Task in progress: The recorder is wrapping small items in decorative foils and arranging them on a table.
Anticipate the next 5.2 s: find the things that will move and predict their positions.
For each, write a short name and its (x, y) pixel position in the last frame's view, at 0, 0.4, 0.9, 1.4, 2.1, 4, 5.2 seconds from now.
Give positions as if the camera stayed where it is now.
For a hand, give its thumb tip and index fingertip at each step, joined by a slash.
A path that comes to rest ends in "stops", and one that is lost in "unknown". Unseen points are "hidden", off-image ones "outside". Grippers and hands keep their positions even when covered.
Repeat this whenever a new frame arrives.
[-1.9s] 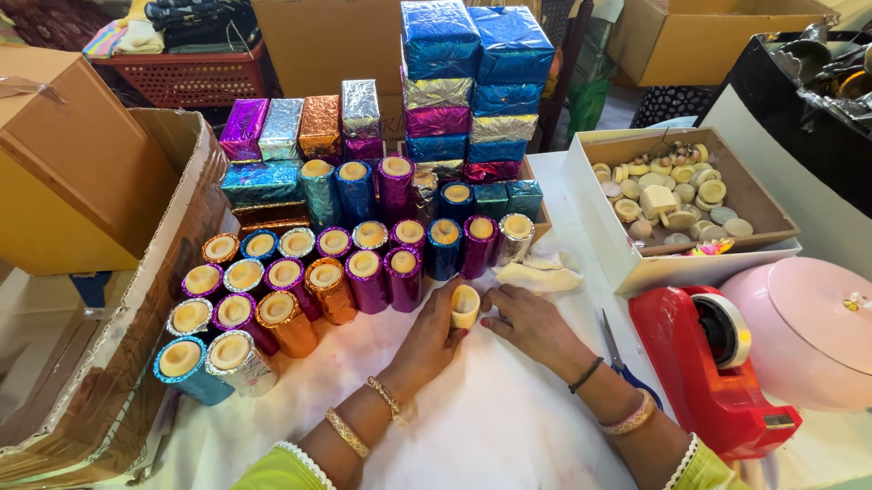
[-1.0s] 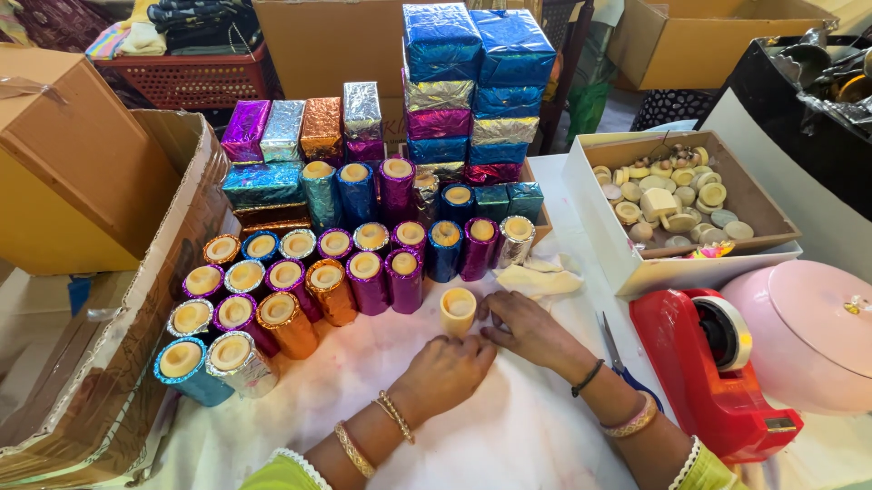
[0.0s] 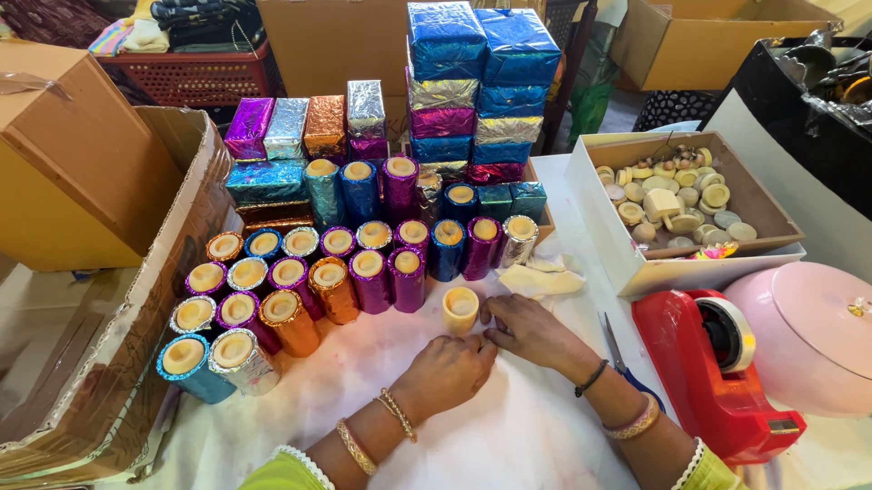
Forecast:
left hand: (484, 366)/(479, 359) (483, 367)/(477, 361) (483, 364)/(478, 357) (484, 364)/(483, 354) (484, 365)/(483, 357) outside outside

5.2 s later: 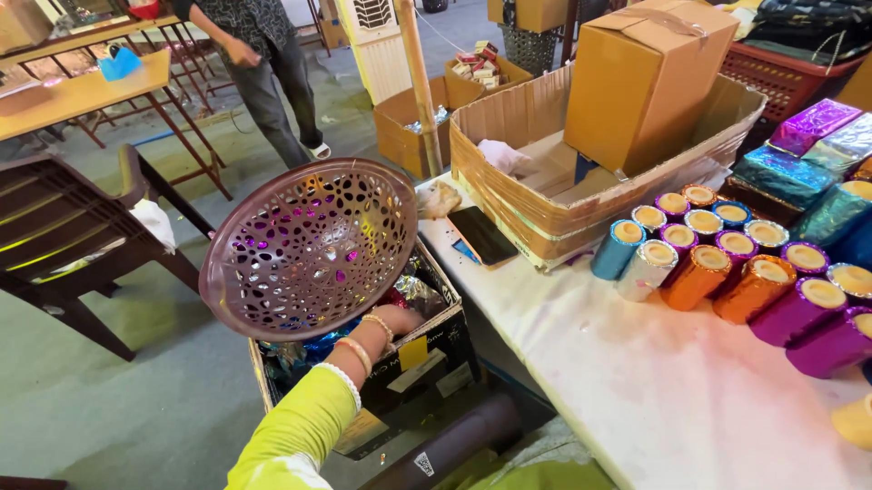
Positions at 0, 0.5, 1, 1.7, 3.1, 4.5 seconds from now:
red and silver foil sheet: hidden (393, 312) (393, 312) (393, 312) (447, 277) (713, 433)
brown perforated plastic basket: (311, 249) (323, 236) (319, 248) (321, 254) (313, 251) (273, 285)
left hand: (427, 327)/(427, 325) (373, 302)/(376, 303) (375, 331)/(372, 314) (365, 332)/(366, 318) (387, 353)/(407, 326) (405, 324)/(407, 287)

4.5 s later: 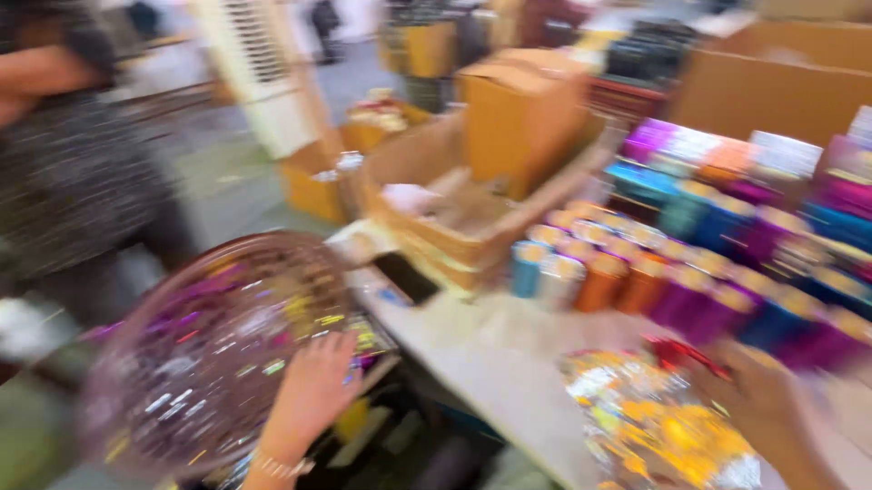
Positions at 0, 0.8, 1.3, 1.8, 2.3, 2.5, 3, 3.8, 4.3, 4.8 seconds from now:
small cream cylindrical candle: hidden (780, 394) (776, 395) (765, 403) (741, 415) (743, 417) (734, 422) hidden hidden hidden
red and silver foil sheet: (657, 415) (720, 458) (705, 423) (726, 437) (743, 437) (748, 432) (755, 421) (785, 413) (765, 410) (759, 411)
left hand: (364, 375)/(361, 337) (699, 398)/(704, 383) (669, 380)/(672, 360) (689, 420)/(716, 391) (696, 424)/(714, 367) (693, 405)/(707, 372) (715, 384)/(748, 380) (728, 447)/(753, 415) (728, 417)/(721, 400) (721, 409)/(722, 397)
right hand: (695, 371)/(705, 369) outside (762, 414)/(786, 405) (750, 422)/(787, 394) (723, 435)/(750, 411) (724, 437)/(748, 419) (718, 475)/(737, 441) (759, 446)/(772, 431) (775, 444)/(787, 429) (775, 442)/(761, 422)

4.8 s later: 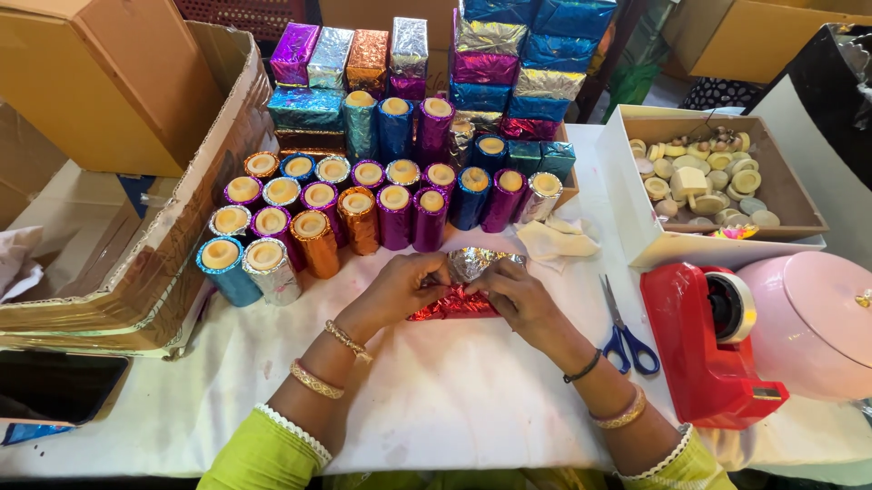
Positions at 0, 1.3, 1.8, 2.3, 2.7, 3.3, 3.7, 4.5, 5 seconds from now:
red and silver foil sheet: (466, 286) (476, 296) (470, 304) (462, 303) (480, 300) (482, 297) (478, 291) stops
left hand: (447, 293)/(442, 283) (461, 318)/(470, 297) (463, 315)/(468, 298) (463, 318)/(472, 276) (464, 321)/(473, 302) (463, 321)/(466, 308) (468, 317)/(471, 298) (466, 317)/(480, 288) (465, 316)/(481, 291)
right hand: (487, 296)/(473, 288) (478, 268)/(474, 262) (485, 303)/(475, 287) (500, 323)/(480, 304) (489, 311)/(490, 286) (498, 300)/(499, 287) (498, 304)/(492, 285) (490, 302)/(487, 291) (489, 296)/(482, 275)

